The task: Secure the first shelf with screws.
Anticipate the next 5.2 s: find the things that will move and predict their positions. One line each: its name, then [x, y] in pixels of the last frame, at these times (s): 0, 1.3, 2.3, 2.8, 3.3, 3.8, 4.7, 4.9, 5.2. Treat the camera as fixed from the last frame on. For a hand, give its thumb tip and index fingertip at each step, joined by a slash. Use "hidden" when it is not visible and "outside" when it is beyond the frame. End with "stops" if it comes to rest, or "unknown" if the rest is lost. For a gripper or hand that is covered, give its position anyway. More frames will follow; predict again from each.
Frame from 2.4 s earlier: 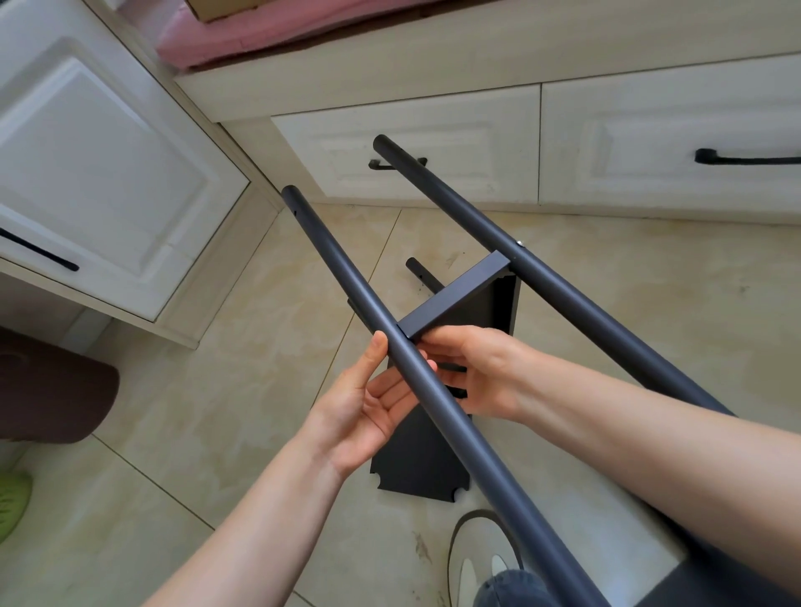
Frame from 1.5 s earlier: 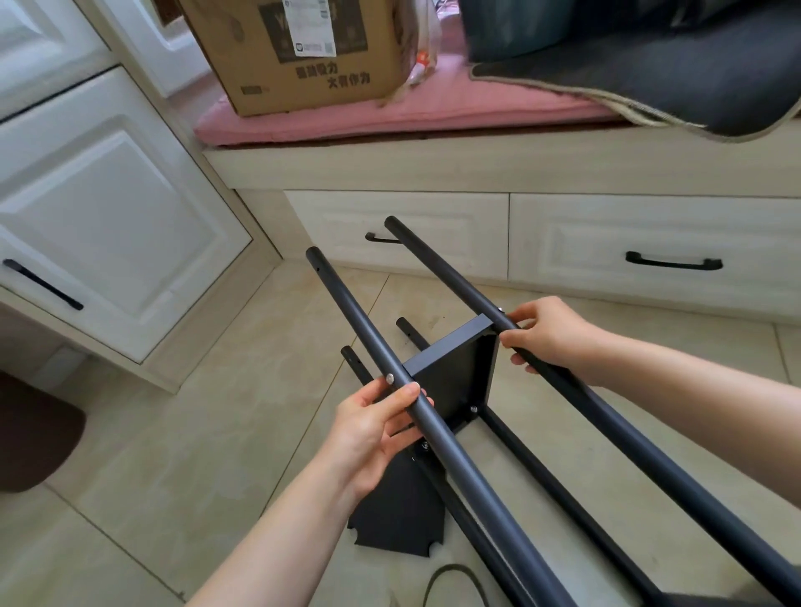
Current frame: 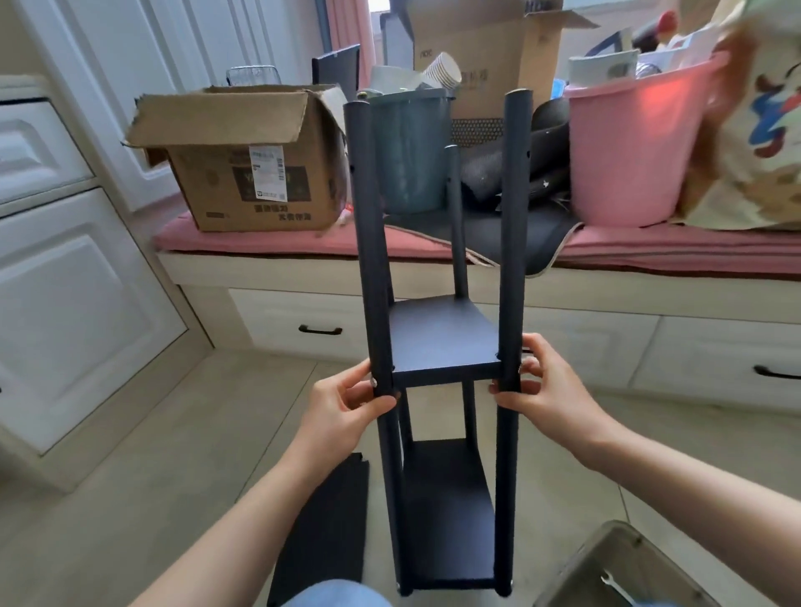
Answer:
black four-post shelving frame: [443, 357] [435, 395] [436, 392] [439, 375] [443, 365] [449, 361] [458, 357] stops
left hand: [390, 403]/[386, 355] [372, 468]/[377, 426] [467, 463]/[477, 462] [478, 416]/[493, 416] [495, 389]/[509, 384] [488, 385]/[505, 377] [503, 385]/[518, 379] [500, 381]/[518, 375] [499, 377]/[517, 376]
right hand: [494, 398]/[497, 343] [482, 496]/[474, 436] [482, 486]/[477, 433] [492, 433]/[484, 394] [497, 408]/[489, 370] [500, 402]/[494, 361] [509, 405]/[502, 354] stops

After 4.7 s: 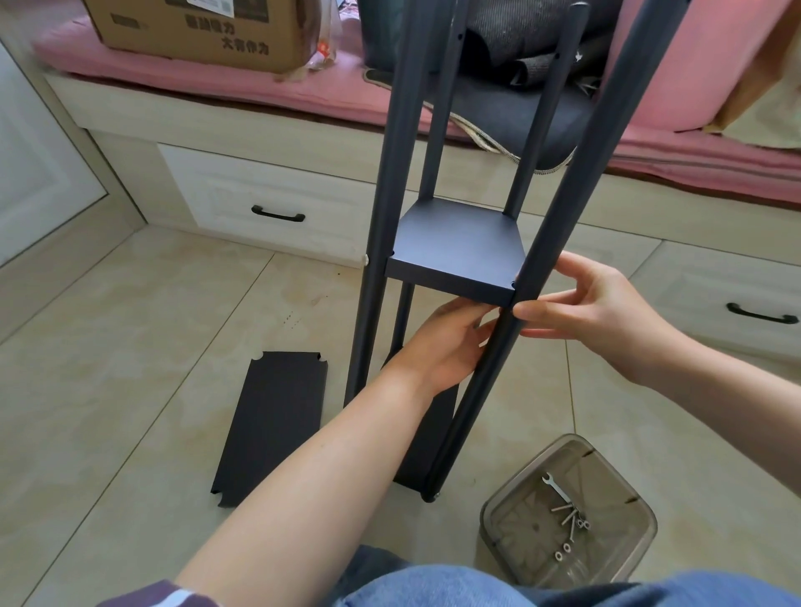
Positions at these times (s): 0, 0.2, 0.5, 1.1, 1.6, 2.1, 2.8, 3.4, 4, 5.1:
left hand: [504, 290]/[522, 285] [501, 285]/[524, 281] [499, 280]/[520, 282] [493, 283]/[514, 278] [491, 285]/[515, 279] [496, 280]/[516, 278] [495, 279]/[518, 278] [499, 279]/[518, 276] [495, 280]/[516, 277] [500, 273]/[518, 272]
right hand: [515, 313]/[515, 251] [515, 311]/[514, 247] [514, 305]/[517, 245] [509, 304]/[514, 243] [509, 302]/[517, 242] [507, 300]/[512, 241] [507, 298]/[513, 239] [509, 296]/[513, 238] [508, 298]/[512, 241] [514, 290]/[521, 233]

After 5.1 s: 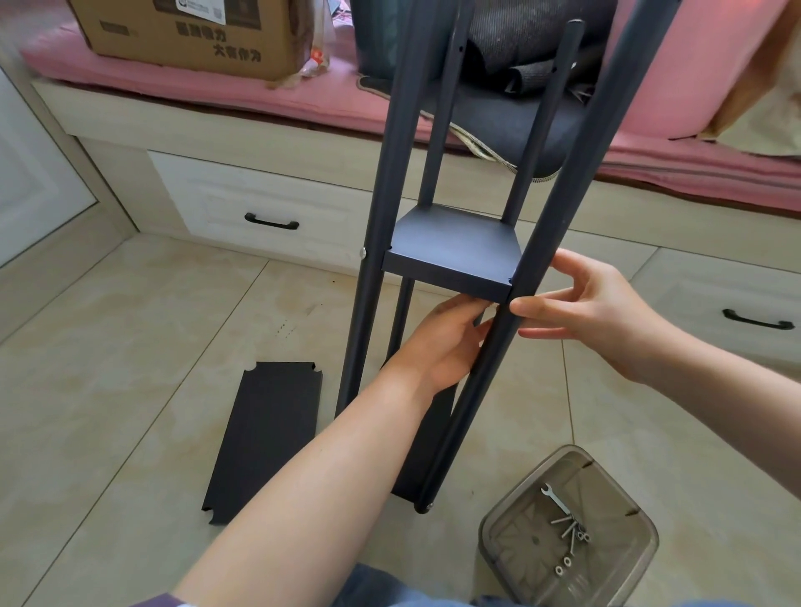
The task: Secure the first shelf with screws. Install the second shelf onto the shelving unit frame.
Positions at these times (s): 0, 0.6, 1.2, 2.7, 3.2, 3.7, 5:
black four-post shelving frame: [453, 252] [450, 255] [432, 273] [436, 316] [443, 309] [447, 306] [461, 306]
left hand: [497, 286]/[515, 284] [499, 289]/[515, 289] [449, 338]/[453, 319] [323, 341]/[341, 358] [341, 310]/[356, 324] [317, 311]/[337, 318] [224, 495]/[222, 481]
right hand: [511, 304]/[518, 246] [510, 308]/[521, 251] [476, 359]/[480, 286] [585, 309]/[597, 284] [593, 321]/[606, 286] [547, 383]/[557, 387] [285, 474]/[297, 485]

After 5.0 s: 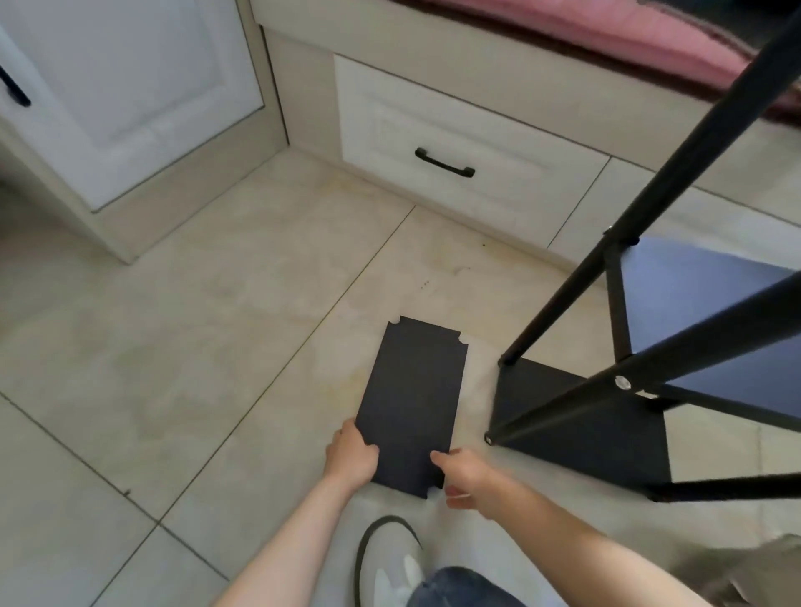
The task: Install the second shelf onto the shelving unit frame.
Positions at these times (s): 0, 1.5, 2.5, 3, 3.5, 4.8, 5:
black four-post shelving frame: [701, 325] [701, 325] [701, 325] [701, 325] [785, 352] outside outside
black notched shelf panel: [412, 403] [381, 168] hidden hidden hidden hidden hidden
left hand: [368, 451]/[360, 432] [238, 169]/[318, 192] unknown
right hand: [435, 451]/[440, 464] [552, 197]/[536, 159] unknown

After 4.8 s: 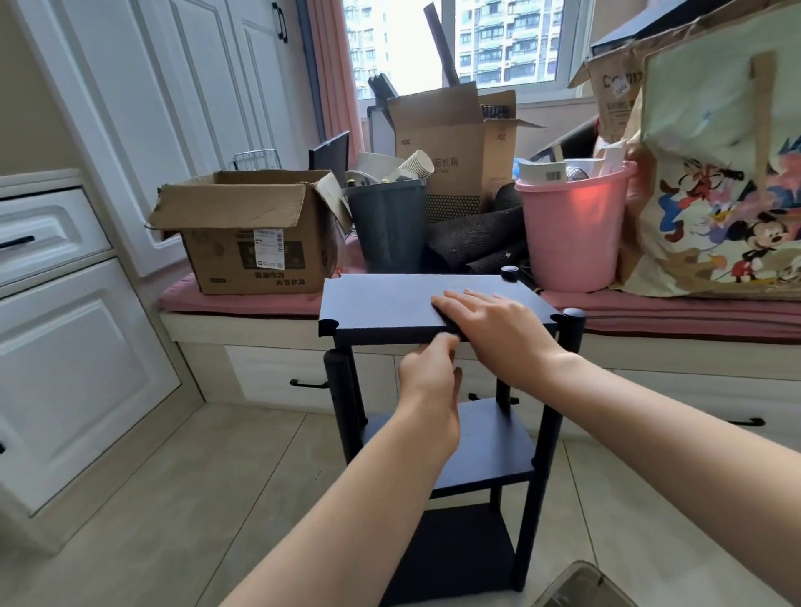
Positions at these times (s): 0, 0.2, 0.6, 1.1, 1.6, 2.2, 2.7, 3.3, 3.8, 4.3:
black four-post shelving frame: [466, 446] [466, 446] [466, 446] [435, 444] [430, 442] stops
black notched shelf panel: [432, 304] [435, 302] [435, 304] [437, 312] [438, 319] [440, 358] [438, 372] [441, 371] [434, 361] [430, 351]
left hand: [457, 338]/[465, 330] [379, 349]/[407, 342] [306, 286]/[316, 286] [339, 281]/[360, 301] [336, 287]/[341, 299] [357, 342]/[348, 342] [359, 373]/[374, 386] [361, 375]/[382, 386] [357, 372]/[371, 383] [360, 362]/[365, 371]
right hand: [481, 344]/[447, 307] [483, 330]/[448, 307] [477, 315]/[452, 303] [497, 323]/[460, 302] [485, 328]/[458, 310] [469, 363]/[454, 350] [468, 381]/[453, 365] [474, 368]/[456, 361] [468, 358]/[449, 353] [469, 344]/[453, 336]

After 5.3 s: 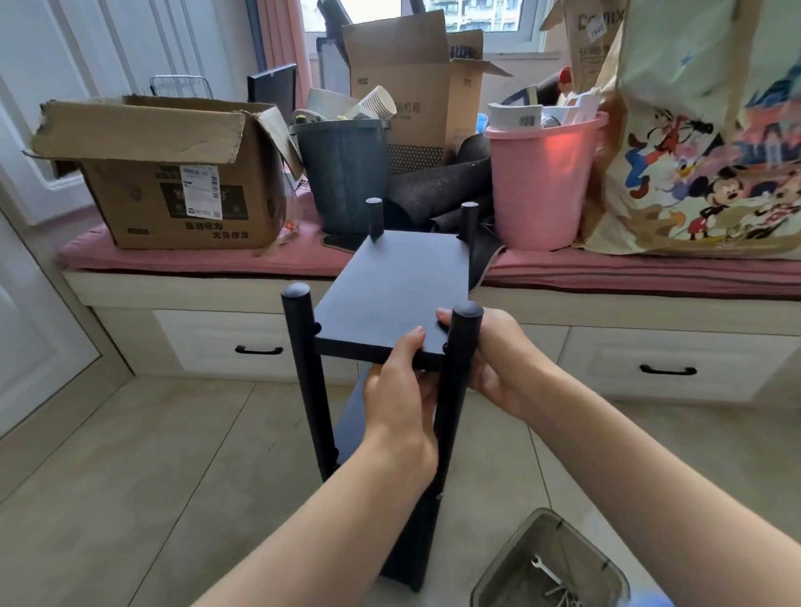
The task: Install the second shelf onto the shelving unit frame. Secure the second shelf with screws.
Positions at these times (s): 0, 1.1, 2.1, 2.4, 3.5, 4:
black four-post shelving frame: [376, 426] [345, 428] [399, 412] [409, 411] [424, 407] [420, 409]
black notched shelf panel: [394, 290] [336, 297] [376, 297] [383, 303] [400, 301] [395, 305]
translucent gray plastic container: [548, 569] [548, 569] [548, 569] [548, 569] [548, 569] [540, 541]
left hand: [427, 332]/[433, 328] [379, 329]/[388, 319] [446, 326]/[447, 315] [450, 328]/[452, 319] [462, 333]/[457, 320] [469, 347]/[463, 333]
right hand: [440, 317]/[440, 322] [388, 307]/[387, 309] [526, 450]/[512, 455] [538, 547]/[532, 551] [545, 580]/[534, 575] [504, 534]/[490, 519]

